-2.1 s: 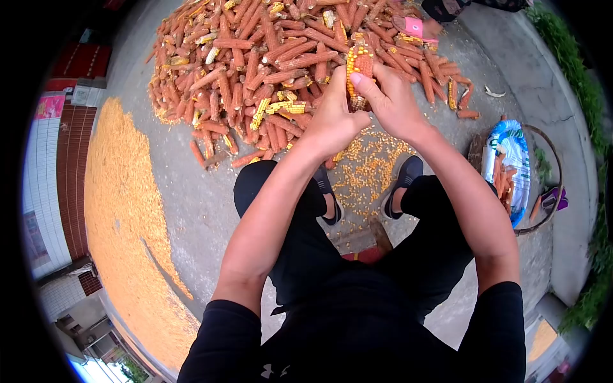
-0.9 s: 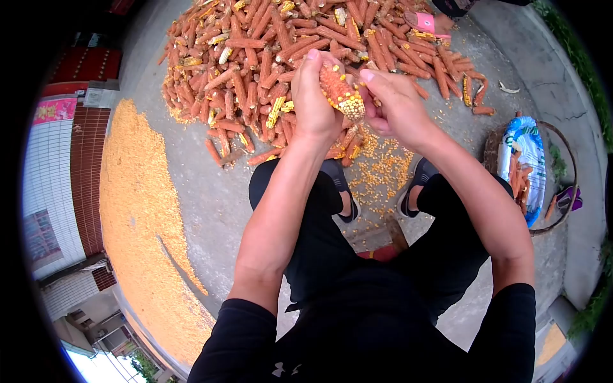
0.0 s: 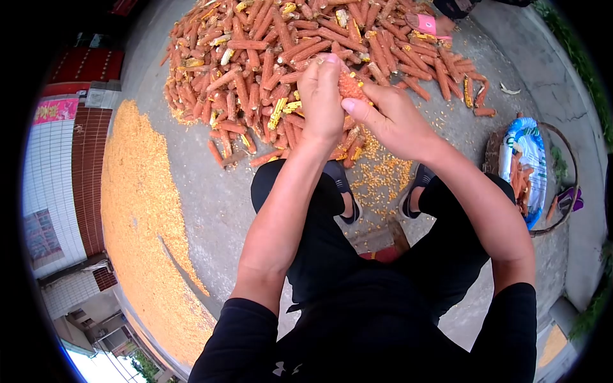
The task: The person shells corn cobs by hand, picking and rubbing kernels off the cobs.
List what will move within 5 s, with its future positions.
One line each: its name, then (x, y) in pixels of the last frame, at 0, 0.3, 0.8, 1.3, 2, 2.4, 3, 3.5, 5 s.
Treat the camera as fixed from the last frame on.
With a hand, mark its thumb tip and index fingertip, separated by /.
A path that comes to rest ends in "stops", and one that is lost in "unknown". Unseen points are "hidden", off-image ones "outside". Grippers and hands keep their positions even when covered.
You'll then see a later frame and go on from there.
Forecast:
partly shelled corn cob: (351, 91) (351, 98) (346, 98) (338, 96) (340, 103) (351, 112) (340, 107) (336, 105) (353, 103)
left hand: (330, 58)/(340, 75) (326, 59)/(344, 72) (315, 59)/(339, 70) (304, 52)/(336, 68) (319, 57)/(345, 77) (338, 59)/(358, 81) (319, 56)/(347, 78) (309, 53)/(346, 77) (333, 61)/(360, 83)
right hand: (348, 97)/(366, 112) (357, 94)/(356, 116) (366, 78)/(358, 112) (359, 97)/(360, 123) (356, 115)/(378, 138) (365, 127)/(376, 140) (362, 120)/(364, 136) (362, 119)/(353, 131) (370, 93)/(370, 108)

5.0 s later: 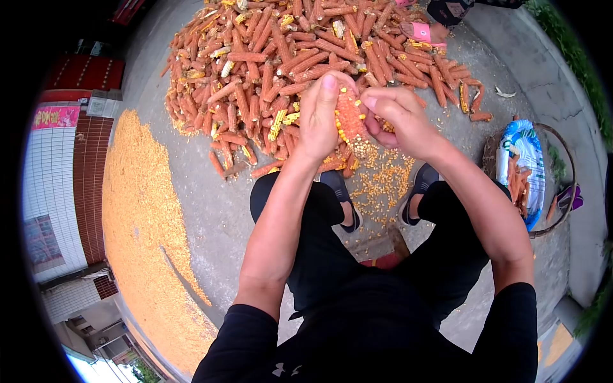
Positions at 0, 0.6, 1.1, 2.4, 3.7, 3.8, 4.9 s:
partly shelled corn cob: (350, 115) (353, 121) (361, 122) (370, 105) (357, 105) (359, 108) (359, 97)
left hand: (330, 75)/(356, 95) (337, 76)/(360, 96) (353, 87)/(360, 102) (347, 87)/(363, 86) (339, 79)/(357, 85) (346, 81)/(365, 91) (377, 113)/(374, 116)
right hand: (365, 104)/(366, 119) (365, 121)/(372, 132) (359, 99)/(373, 120) (378, 85)/(364, 100) (357, 78)/(362, 98) (361, 83)/(366, 100) (372, 79)/(373, 95)

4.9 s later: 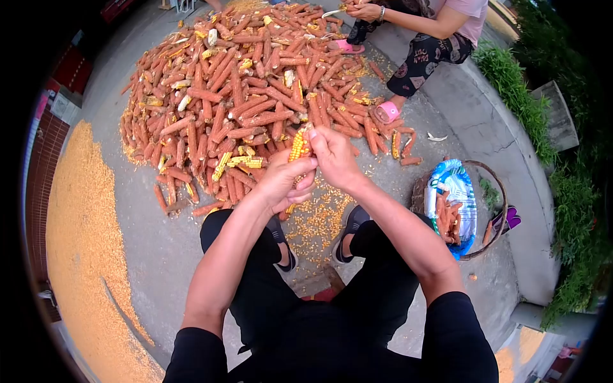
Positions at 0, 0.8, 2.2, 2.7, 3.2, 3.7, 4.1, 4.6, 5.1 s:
left hand: (314, 161)/(311, 164) (311, 159)/(303, 145) (314, 172)/(307, 169) (306, 149)/(313, 157) (320, 160)/(320, 154) (314, 160)/(318, 152) (318, 159)/(316, 150) (316, 162)/(316, 148) (301, 145)/(300, 158)
right hand: (313, 133)/(312, 146) (307, 130)/(314, 144) (307, 140)/(311, 151) (310, 126)/(303, 127) (305, 136)/(306, 140) (307, 141)/(307, 146) (306, 137)/(308, 139) (306, 135)/(310, 143) (309, 137)/(310, 148)

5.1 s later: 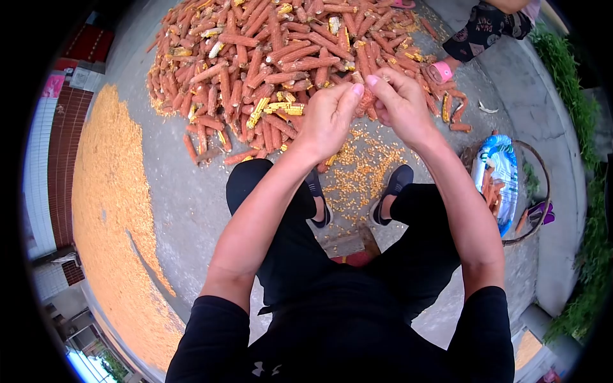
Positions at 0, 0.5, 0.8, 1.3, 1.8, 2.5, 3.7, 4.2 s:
partly shelled corn cob: (364, 99) (350, 114) (354, 109) (372, 114) (385, 107) (378, 105) stops
left hand: (358, 87)/(354, 103) (351, 88)/(360, 110) (346, 84)/(361, 99) (381, 109)/(376, 122) (373, 100)/(381, 110) (362, 90)/(374, 94) (376, 97)/(373, 109) (378, 105)/(374, 116)
right hand: (368, 79)/(367, 93) (369, 91)/(364, 95) (372, 86)/(363, 86) (371, 78)/(370, 90) (385, 66)/(381, 81) (381, 66)/(374, 80) (376, 69)/(372, 91) (377, 70)/(375, 91)

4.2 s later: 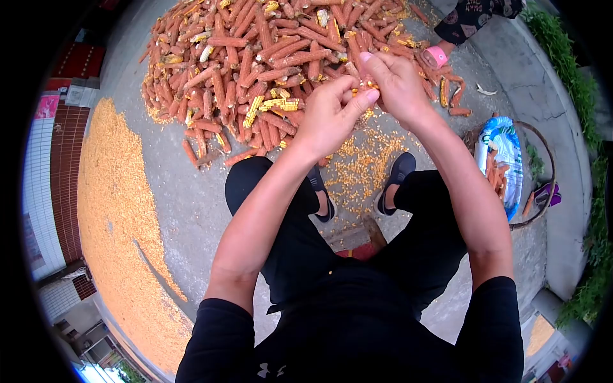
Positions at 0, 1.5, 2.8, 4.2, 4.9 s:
partly shelled corn cob: (365, 89) (361, 95) (353, 77) (350, 80) (348, 74)
left hand: (368, 91)/(365, 103) (357, 78)/(368, 94) (341, 67)/(362, 86) (335, 69)/(358, 98) (338, 65)/(356, 79)
right hand: (363, 56)/(364, 78) (368, 52)/(362, 69) (372, 70)/(359, 48) (374, 59)/(367, 66) (356, 85)/(361, 99)

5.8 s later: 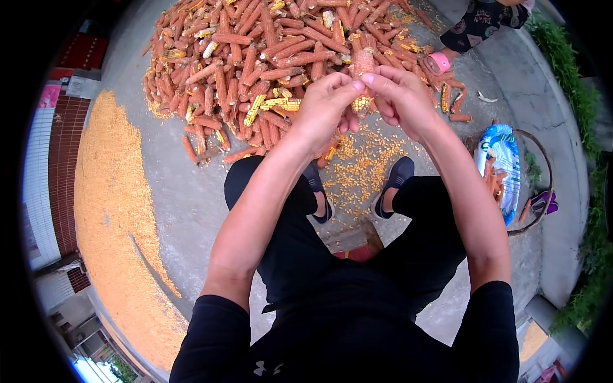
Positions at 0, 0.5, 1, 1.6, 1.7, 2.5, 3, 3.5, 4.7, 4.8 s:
partly shelled corn cob: (363, 80) (379, 77) (375, 86) (442, 81) (490, 119) hidden hidden hidden hidden hidden
left hand: (359, 82)/(362, 91) (360, 83)/(360, 100) (374, 106)/(368, 124) (361, 123)/(364, 105) (352, 128)/(355, 114) (355, 154)/(359, 146) (372, 164)/(377, 160) (385, 166)/(389, 166) (403, 294)/(406, 295) (401, 297)/(404, 298)
right hand: (367, 77)/(365, 88) (386, 72)/(386, 79) (377, 82)/(378, 91) (446, 83)/(444, 92) (489, 116)/(488, 124) (187, 294)/(183, 298) (193, 297)/(189, 291) (188, 310)/(183, 306) (212, 304)/(216, 293) (218, 298)/(224, 285)

